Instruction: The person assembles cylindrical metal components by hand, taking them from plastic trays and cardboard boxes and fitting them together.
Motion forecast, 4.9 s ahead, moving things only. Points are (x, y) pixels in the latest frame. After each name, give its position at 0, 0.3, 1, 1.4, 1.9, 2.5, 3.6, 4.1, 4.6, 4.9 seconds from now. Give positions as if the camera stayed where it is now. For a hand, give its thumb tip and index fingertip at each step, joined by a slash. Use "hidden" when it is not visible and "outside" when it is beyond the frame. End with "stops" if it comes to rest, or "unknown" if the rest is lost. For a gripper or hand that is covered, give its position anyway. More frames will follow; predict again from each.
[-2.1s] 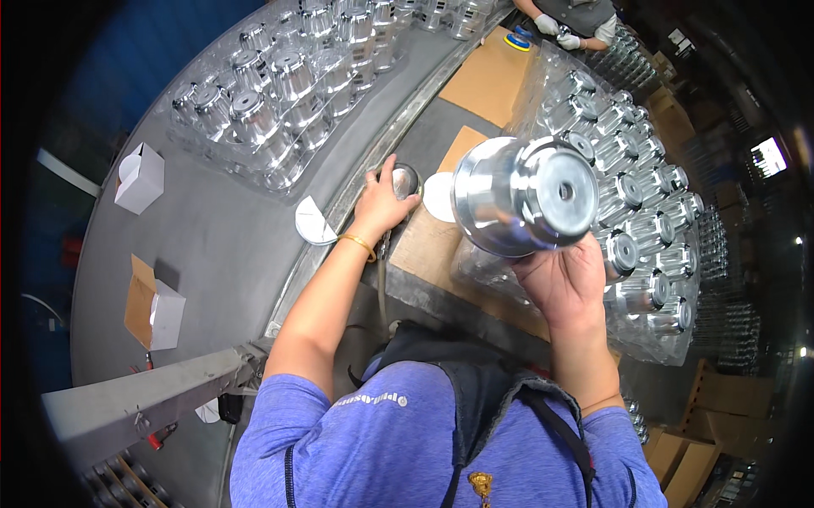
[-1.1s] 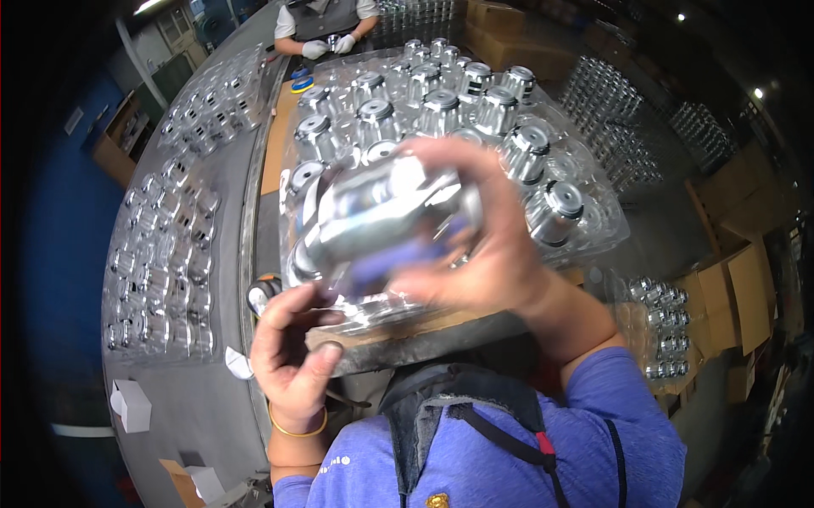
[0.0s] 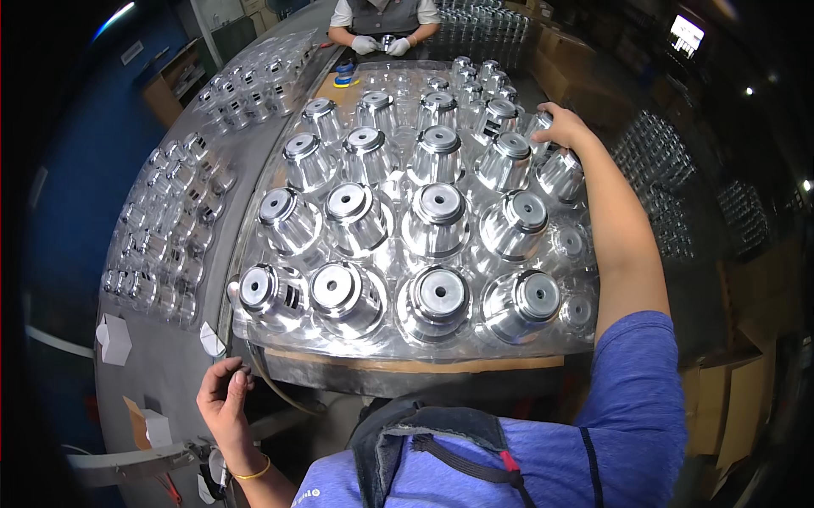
chrome cylindrical housing: (539, 130) (550, 88) (176, 370) (142, 362) (170, 354) (164, 363) (262, 367) (269, 354) stops
pneumatic sander with yellow pad: (237, 292) (237, 292) (237, 292) hidden hidden hidden (248, 286) (241, 372) (249, 377) (245, 356)
left hand: (238, 372)/(235, 361) (238, 366)/(235, 354) (246, 381)/(244, 369) (170, 377)/(177, 366) (196, 367)/(204, 351) (193, 398)/(173, 340) (256, 300)/(239, 270) (241, 390)/(219, 353) (250, 396)/(238, 359) (239, 369)/(228, 335)
right hand: (536, 137)/(543, 108) (551, 96)/(564, 66) (289, 393)/(220, 285) (236, 379)/(233, 351) (210, 321)/(196, 323) (223, 330)/(210, 322) (280, 349)/(283, 360) (278, 334)/(280, 341) (277, 335)/(282, 345) (282, 352)/(290, 359)

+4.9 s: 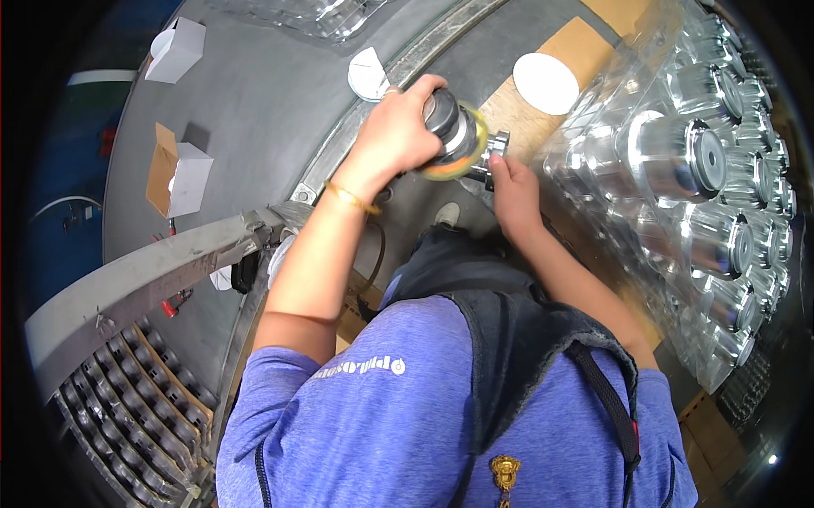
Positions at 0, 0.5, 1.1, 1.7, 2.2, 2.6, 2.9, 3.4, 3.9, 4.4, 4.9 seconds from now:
chrome cylindrical housing: (486, 157) (489, 157) (490, 156) (476, 126) (538, 138) (715, 218) (759, 229) (722, 297) hidden (777, 221) (788, 242)
pneumatic sander with yellow pad: (448, 131) (450, 166) (442, 164) (415, 168) (477, 46) (494, 53) (501, 54) stops
left hand: (428, 142)/(442, 89) (429, 191)/(449, 133) (420, 188)/(429, 128) (398, 195)/(397, 132) (468, 57)/(457, 10) (491, 66)/(484, 15) (579, 36)/outside (742, 305)/(741, 259) (732, 332)/(765, 285) (628, 260)/(627, 233) (603, 182)/(601, 164)
right hand: (492, 156)/(485, 165) (502, 152)/(494, 168) (503, 146)/(488, 156) (511, 116)/(482, 116) (641, 118)/(584, 78) (763, 221)/(757, 177) (781, 263)/(798, 233) (793, 378)/(806, 304) unknown

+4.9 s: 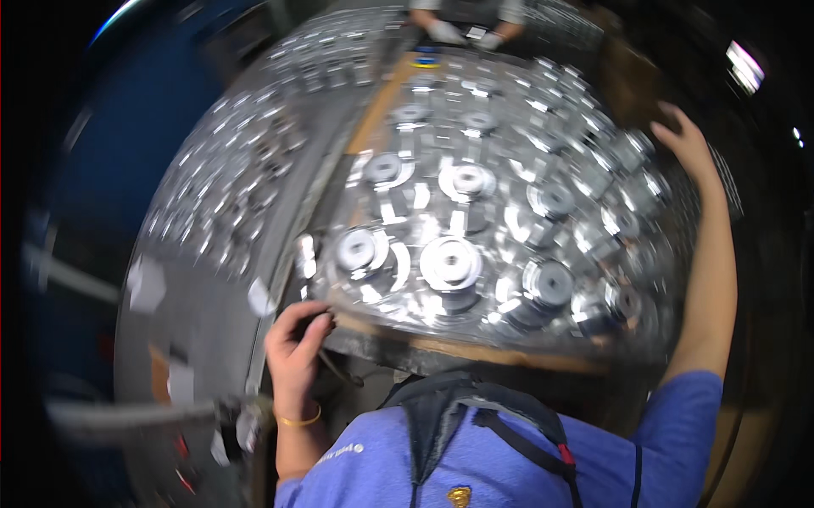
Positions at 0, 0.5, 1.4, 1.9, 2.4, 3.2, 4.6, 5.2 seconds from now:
chrome cylindrical housing: hidden hidden hidden (629, 481) (651, 404) (589, 421) (398, 420) (447, 446)
left hand: (323, 319)/(324, 308) (343, 304)/(350, 285) (586, 410)/(586, 406) (627, 419)/(628, 413) (625, 434)/(640, 403) (551, 435)/(552, 397) (358, 441)/(370, 376) (381, 457)/(410, 405)
right hand: (657, 128)/(664, 105) (696, 405)/(700, 404) (613, 475)/(620, 487) (627, 478)/(640, 483) (657, 422)/(666, 398) (621, 429)/(611, 412) (444, 390)/(425, 409) (497, 450)/(469, 442)

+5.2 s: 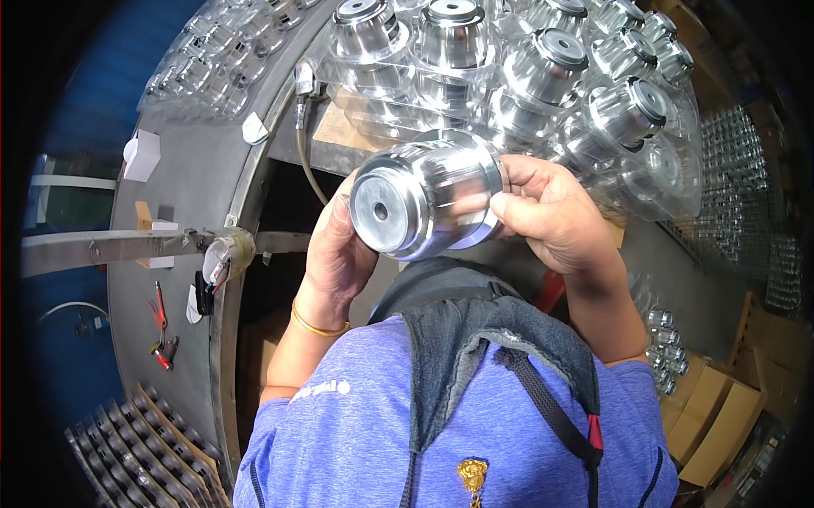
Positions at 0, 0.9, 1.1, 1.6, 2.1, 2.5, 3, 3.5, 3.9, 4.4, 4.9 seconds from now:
chrome cylindrical housing: (426, 198) (435, 194) (467, 181) (488, 153) (451, 219) (459, 192) (450, 193) (448, 174) (408, 152) (417, 147) (314, 155)
left hand: (333, 194)/(387, 164) (350, 207)/(396, 157) (391, 240)/(390, 155) (396, 238)/(394, 153) (390, 194)/(407, 178) (425, 235)/(416, 166) (437, 256)/(416, 173) (418, 233)/(408, 176) (400, 217)/(375, 166) (414, 218)/(376, 156) (297, 185)/(283, 143)
right hand: (495, 202)/(457, 190) (485, 216)/(462, 185) (519, 178)/(502, 136) (535, 171)/(502, 149) (500, 203)/(474, 178) (503, 189)/(481, 172) (495, 199)/(473, 180) (496, 133)/(472, 139) (480, 163)/(447, 140) (480, 163)/(457, 132) (458, 201)/(455, 156)

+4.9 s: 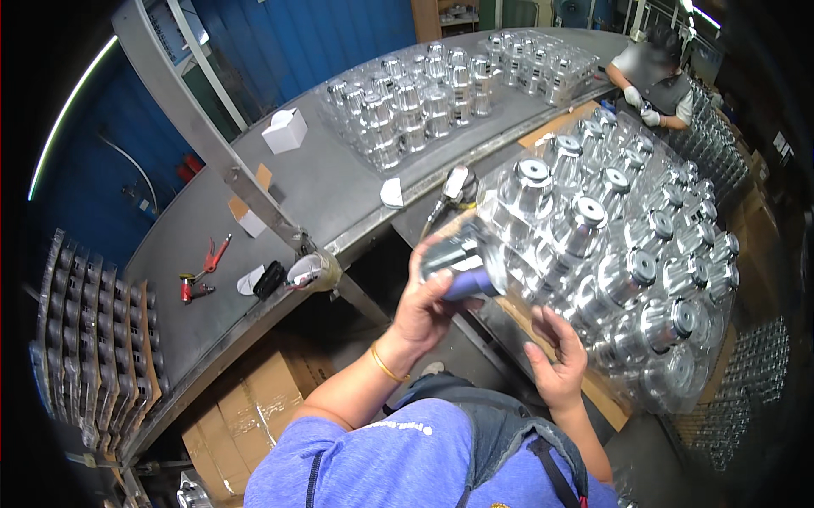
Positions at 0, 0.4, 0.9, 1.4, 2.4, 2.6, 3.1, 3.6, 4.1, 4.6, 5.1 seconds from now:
chrome cylindrical housing: (463, 262) (394, 97) (433, 72) (443, 61) hidden hidden hidden hidden hidden hidden hidden
chrome cylindrical housing: hidden hidden hidden (651, 482) (625, 504) outside (672, 453) (558, 316) (551, 301) (586, 323) (591, 349)
left hand: (447, 275)/(442, 236) (402, 105)/(369, 92) (429, 80)/(424, 59) (460, 105)/(446, 74) (545, 46)/(537, 6) (635, 119)/(636, 77) (640, 423)/(661, 397) (526, 296)/(541, 282) (504, 301)/(525, 268) (549, 332)/(561, 293) (555, 335)/(561, 306)
right hand: (530, 343)/(544, 312) (543, 351)/(546, 337) (557, 362)/(564, 361) (563, 463)/(566, 461) (621, 500)/(632, 503) outside (653, 461)/(696, 462) (591, 342)/(594, 322) (564, 318)/(557, 306) (592, 342)/(585, 325) (601, 361)/(600, 329)

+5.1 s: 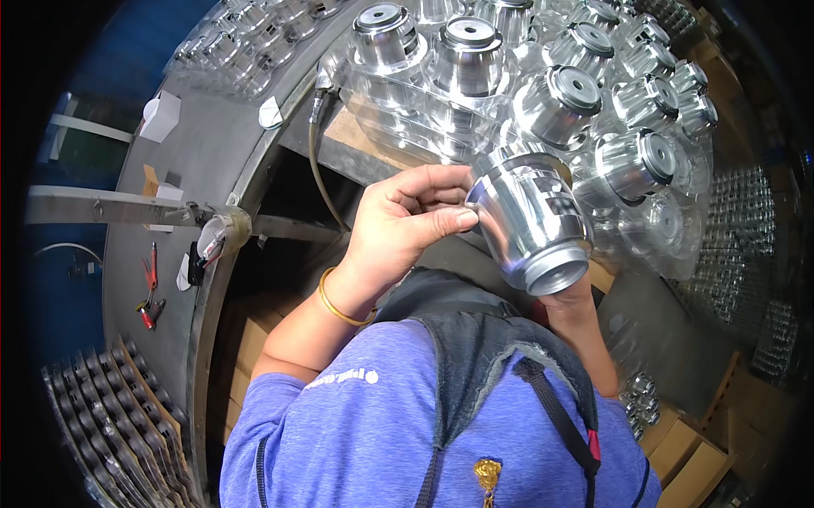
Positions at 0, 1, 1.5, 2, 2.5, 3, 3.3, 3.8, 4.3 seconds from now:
chrome cylindrical housing: (530, 218) (496, 189) (319, 177) outside hidden hidden hidden hidden hidden
chrome cylindrical housing: (625, 406) (625, 406) (625, 406) (625, 406) (625, 406) (625, 406) (625, 406) (622, 402) (633, 389)
left hand: (466, 213)/(466, 169) (452, 218)/(463, 201) (325, 189)/(319, 140) outside outside outside outside outside (430, 114)/(444, 62)
right hand: (549, 233)/(538, 187) (558, 238)/(548, 205) (453, 243)/(452, 214) (471, 207)/(478, 194) (481, 232)/(495, 226) (572, 352)/(576, 351) (597, 395)/(600, 407) (617, 399)/(630, 405) (634, 398)/(635, 399)

